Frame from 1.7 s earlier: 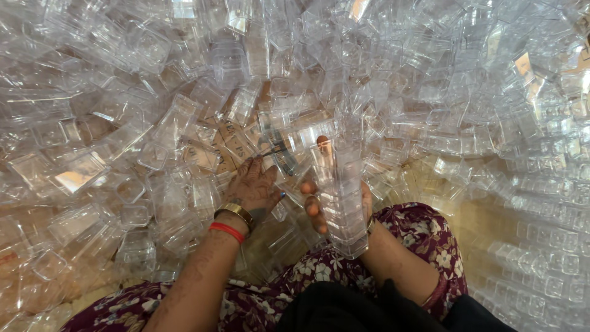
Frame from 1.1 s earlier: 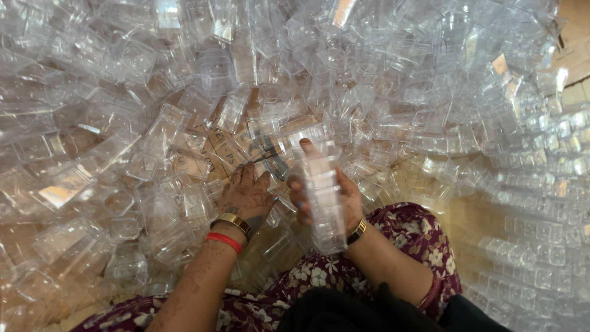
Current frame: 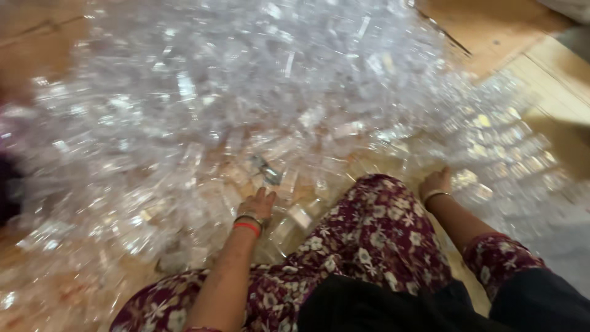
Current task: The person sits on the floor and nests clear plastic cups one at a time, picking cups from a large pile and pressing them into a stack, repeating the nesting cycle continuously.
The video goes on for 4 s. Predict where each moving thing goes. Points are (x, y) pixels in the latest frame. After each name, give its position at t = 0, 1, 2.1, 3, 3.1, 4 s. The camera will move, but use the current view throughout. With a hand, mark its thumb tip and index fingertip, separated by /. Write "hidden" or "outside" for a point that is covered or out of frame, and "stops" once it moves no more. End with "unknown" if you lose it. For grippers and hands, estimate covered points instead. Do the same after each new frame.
stack of clear plastic cups: hidden hidden (276, 162) (270, 149) (270, 145) (235, 125)
left hand: (272, 212)/(277, 192) (248, 184)/(227, 169) (286, 177)/(274, 143) (283, 165)/(260, 130) (281, 159)/(257, 124) (249, 133)/(222, 111)
right hand: (424, 190)/(429, 190) (275, 202)/(279, 191) (279, 156)/(275, 139) (286, 135)/(281, 138) (286, 134)/(278, 135) (294, 105)/(296, 101)

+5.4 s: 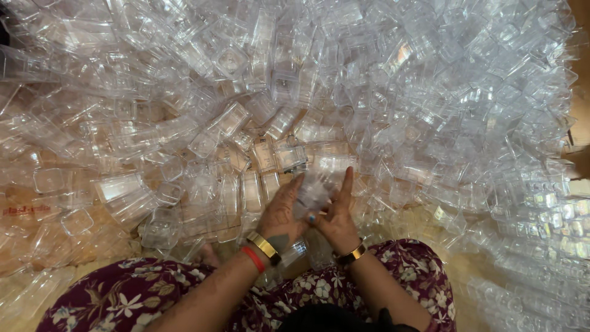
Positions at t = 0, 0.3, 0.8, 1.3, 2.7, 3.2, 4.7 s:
stack of clear plastic cups: (314, 196) (326, 197) (330, 205) (340, 211) (328, 204) (326, 204) (328, 198)
left hand: (316, 219)/(304, 170) (310, 204)/(313, 184) (314, 208)/(316, 194) (316, 215)/(326, 192) (316, 204)/(310, 193) (307, 204)/(306, 200) (309, 196)/(307, 193)
right hand: (309, 214)/(352, 169) (337, 203)/(341, 157) (348, 204)/(327, 164) (354, 199)/(317, 169) (343, 205)/(332, 169) (339, 208)/(330, 163) (345, 192)/(322, 160)

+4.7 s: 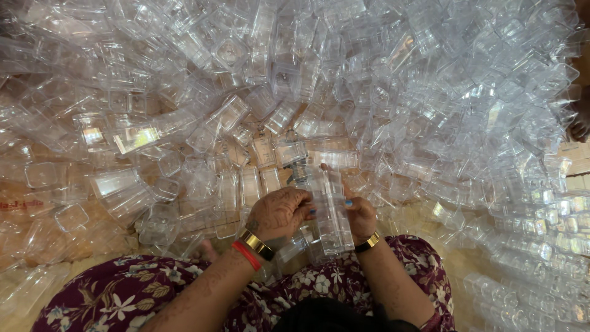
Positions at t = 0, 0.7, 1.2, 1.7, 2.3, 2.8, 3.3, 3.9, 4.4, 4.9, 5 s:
stack of clear plastic cups: (331, 209) (324, 201) (329, 207) (329, 206) (318, 204) (326, 189) (313, 212) (268, 299) outside hidden hidden
left hand: (312, 209)/(310, 204) (295, 191)/(297, 189) (316, 203)/(302, 168) (316, 207)/(312, 192) (306, 201)/(302, 191) (290, 182)/(284, 182) (259, 186)/(261, 170) (238, 331)/(254, 278) (219, 304)/(241, 267) (225, 273)/(236, 241) (225, 274)/(237, 241)
right hand: (349, 205)/(325, 168) (336, 203)/(329, 160) (343, 206)/(323, 163) (345, 204)/(326, 163) (332, 207)/(316, 160) (344, 188)/(319, 145) (338, 181)/(307, 165) (290, 287)/(315, 264) outside/(406, 309) (395, 300)/(399, 292) (395, 298)/(397, 289)

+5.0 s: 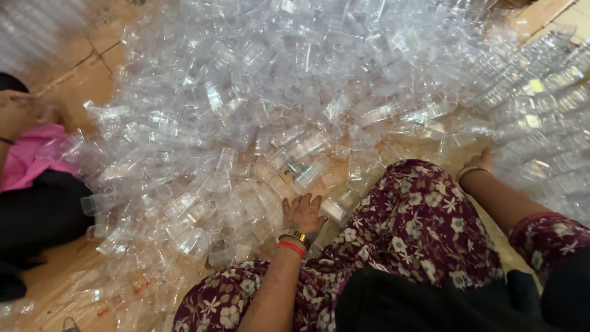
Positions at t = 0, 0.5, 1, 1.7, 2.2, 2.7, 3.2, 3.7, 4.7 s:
left hand: (324, 220)/(318, 197) (305, 203)/(297, 192) (293, 195)/(285, 175) (295, 195)/(285, 173) (302, 191)/(290, 168) (300, 186)/(287, 168) (290, 155)/(282, 145) (267, 109)/(260, 103) (230, 106)/(221, 98)
right hand: (463, 180)/(463, 176) (343, 141)/(341, 139) (411, 135)/(441, 127) (422, 148)/(453, 141) (417, 148)/(432, 136) (413, 75)/(437, 71) (323, 78)/(324, 70) (271, 120)/(268, 99) (266, 101)/(267, 85)

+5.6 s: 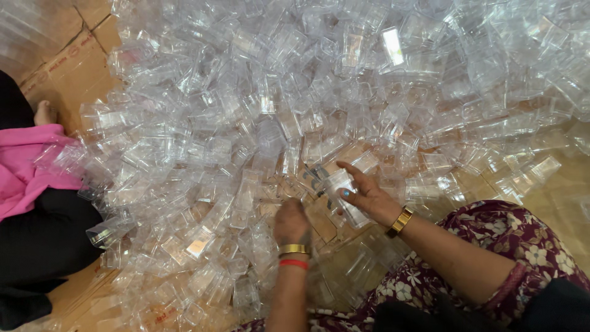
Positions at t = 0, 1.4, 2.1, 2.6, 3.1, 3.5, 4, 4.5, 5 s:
stack of clear plastic cups: (348, 196) (361, 216) (335, 211) (355, 194) (337, 197) (321, 189) (320, 190) (334, 199) (340, 194)
left hand: (300, 205)/(300, 204) (306, 201)/(280, 184) (320, 203)/(323, 205) (352, 214)/(318, 177) (349, 208)/(300, 175) (283, 188)/(284, 168) (281, 192)/(281, 177) (311, 189)/(311, 175) (314, 189)/(322, 176)
right hand: (341, 195)/(339, 164) (388, 174)/(333, 173) (331, 224)/(323, 184) (344, 183)/(350, 154) (348, 198)/(338, 167) (340, 203)/(333, 177) (336, 213)/(331, 177) (338, 227)/(332, 171) (339, 220)/(338, 170)

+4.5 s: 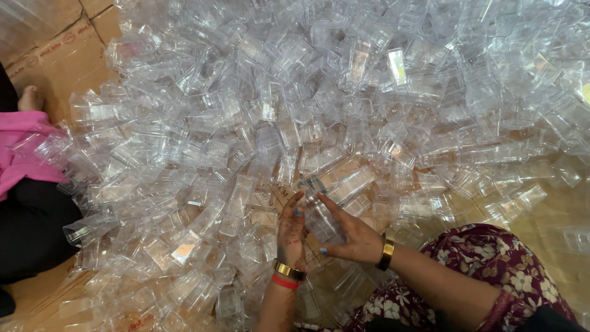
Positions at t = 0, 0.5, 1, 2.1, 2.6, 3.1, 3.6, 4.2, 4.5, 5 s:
stack of clear plastic cups: (323, 221) (328, 216) (346, 222) hidden hidden hidden hidden hidden hidden hidden
stack of clear plastic cups: hidden hidden hidden hidden hidden (332, 239) (344, 186) (346, 215) (342, 221) (334, 213)
left hand: (299, 210)/(300, 194) (302, 210)/(312, 196) (309, 215)/(313, 197) (334, 308)/(308, 269) outside/(313, 295) (316, 237)/(312, 231) (324, 224)/(327, 204) (289, 217)/(282, 212) (296, 220)/(292, 216) (315, 225)/(306, 219)
right hand: (324, 252)/(322, 193) (326, 244)/(328, 192) (346, 211)/(342, 181) (552, 269)/(554, 259) (523, 270)/(529, 255) (347, 252)/(342, 220) (350, 190)/(348, 166) (344, 226)/(340, 198) (336, 234)/(332, 205) (333, 228)/(329, 199)

